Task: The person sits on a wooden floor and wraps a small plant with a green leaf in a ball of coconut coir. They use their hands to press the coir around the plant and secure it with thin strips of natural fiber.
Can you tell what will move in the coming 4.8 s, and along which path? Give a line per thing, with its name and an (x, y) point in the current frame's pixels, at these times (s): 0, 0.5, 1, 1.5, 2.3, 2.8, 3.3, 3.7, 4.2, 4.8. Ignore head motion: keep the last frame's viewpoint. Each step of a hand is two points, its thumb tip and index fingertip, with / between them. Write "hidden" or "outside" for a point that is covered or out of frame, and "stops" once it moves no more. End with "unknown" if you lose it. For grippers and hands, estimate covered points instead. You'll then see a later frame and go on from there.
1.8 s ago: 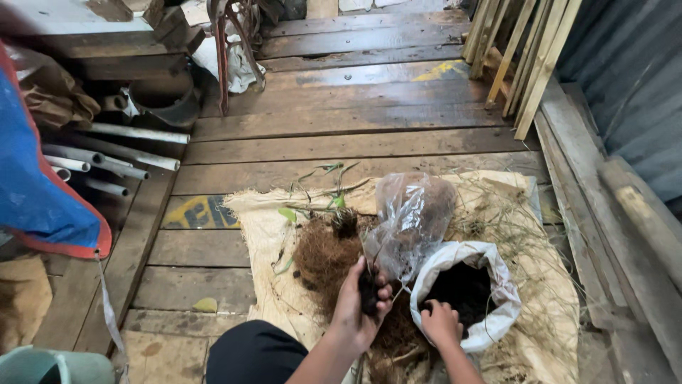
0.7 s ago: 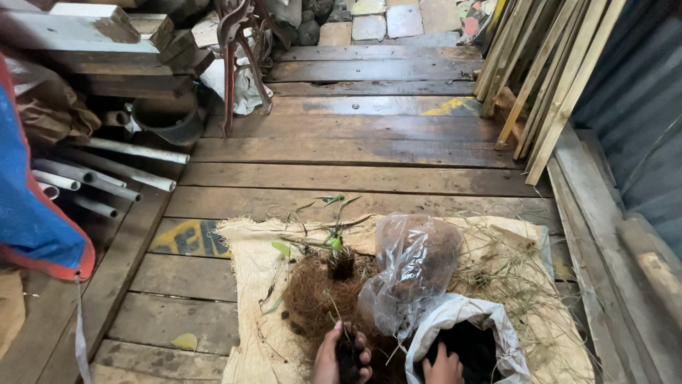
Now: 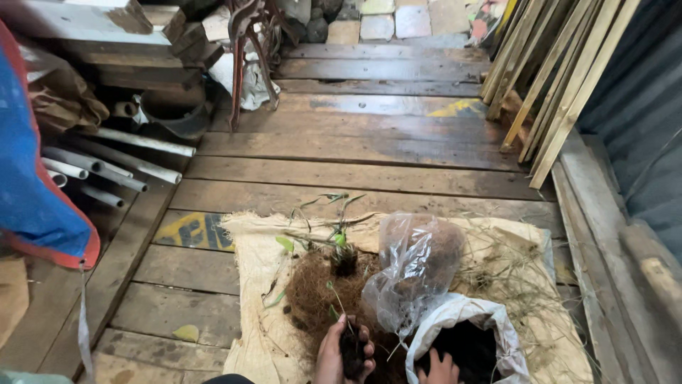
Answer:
small green plant with dark soil ball: (352, 351) (352, 346) (354, 348) (352, 343) (356, 342) (382, 356) outside outside outside (434, 365)
left hand: (339, 316)/(352, 318) (341, 314)/(352, 318) (342, 314)/(357, 322) (340, 311)/(355, 322) (345, 311)/(358, 322) (371, 323)/(386, 332) (408, 360)/(428, 380) outside outside (431, 327)/(444, 342)
right hand: (413, 366)/(429, 337) (421, 377)/(441, 337) (449, 362)/(444, 341) outside/(449, 352) (473, 346)/(484, 341) (476, 351)/(485, 348) (489, 345)/(495, 343) (487, 345)/(495, 341) (486, 348)/(496, 343) (476, 348)/(482, 343)

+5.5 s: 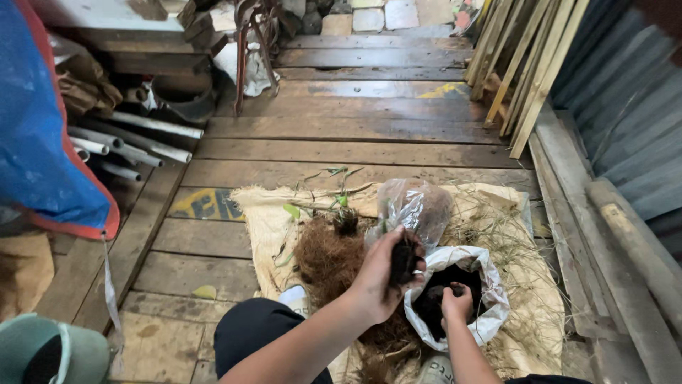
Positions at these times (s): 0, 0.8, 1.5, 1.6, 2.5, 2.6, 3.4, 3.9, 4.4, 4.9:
small green plant with dark soil ball: (403, 259) (407, 277) (386, 254) (379, 257) (372, 261) (371, 260) (382, 266) (376, 261) (370, 256) (392, 262)
left hand: (399, 228)/(412, 239) (400, 246)/(413, 257) (382, 224)/(394, 237) (375, 226)/(388, 240) (364, 234)/(381, 244) (363, 234)/(379, 243) (366, 248)/(383, 237) (382, 257)/(390, 249) (365, 227)/(367, 237) (389, 251)/(391, 248)
right hand: (447, 286)/(453, 282) (443, 283)/(450, 279) (466, 277)/(460, 281) (465, 274)/(458, 281) (480, 249)/(463, 261) (484, 238)/(463, 249) (413, 268)/(394, 231) (421, 274)/(402, 229) (478, 289)/(457, 228) (463, 269)/(432, 232)

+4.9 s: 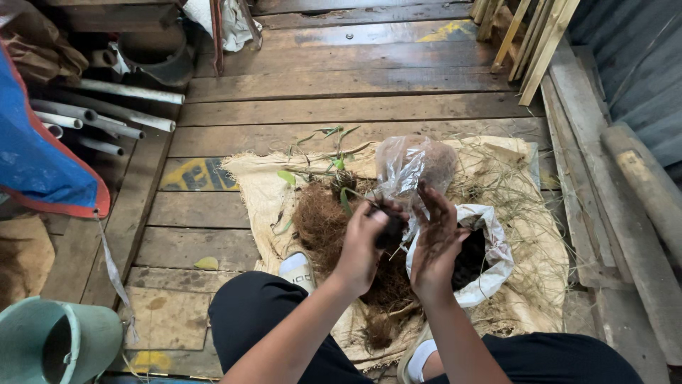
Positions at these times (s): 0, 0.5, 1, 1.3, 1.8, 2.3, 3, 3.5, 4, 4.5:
small green plant with dark soil ball: (388, 227) (421, 262) (415, 267) (412, 253) (397, 257) (381, 235) (395, 258) (395, 254) (374, 238) (402, 253)
left hand: (384, 216)/(387, 212) (439, 282)/(430, 246) (447, 273)/(430, 260) (434, 257)/(426, 245) (394, 228)/(400, 244) (367, 202)/(378, 214) (392, 221)/(397, 237) (384, 217)/(395, 235) (360, 200)/(373, 221) (392, 222)/(401, 240)
right hand: (466, 232)/(432, 192) (485, 233)/(452, 185) (492, 241)/(467, 196) (516, 238)/(484, 192) (473, 248)/(447, 204) (482, 240)/(452, 199) (483, 286)/(461, 229) (497, 258)/(472, 205) (484, 244)/(445, 208) (486, 273)/(462, 224)

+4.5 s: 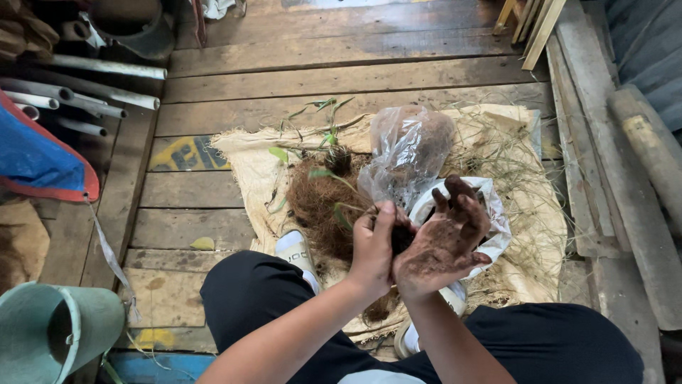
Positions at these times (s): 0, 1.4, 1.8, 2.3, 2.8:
small green plant with dark soil ball: (399, 237) (373, 193) (403, 191) (398, 206) (388, 213)
left hand: (388, 206)/(398, 224) (333, 178)/(373, 164) (376, 187)/(375, 164) (379, 186)/(372, 186) (379, 186)/(373, 184)
right hand: (486, 259)/(462, 207) (370, 204)/(383, 166) (400, 201)/(401, 171) (395, 224)/(385, 194) (373, 231)/(374, 207)

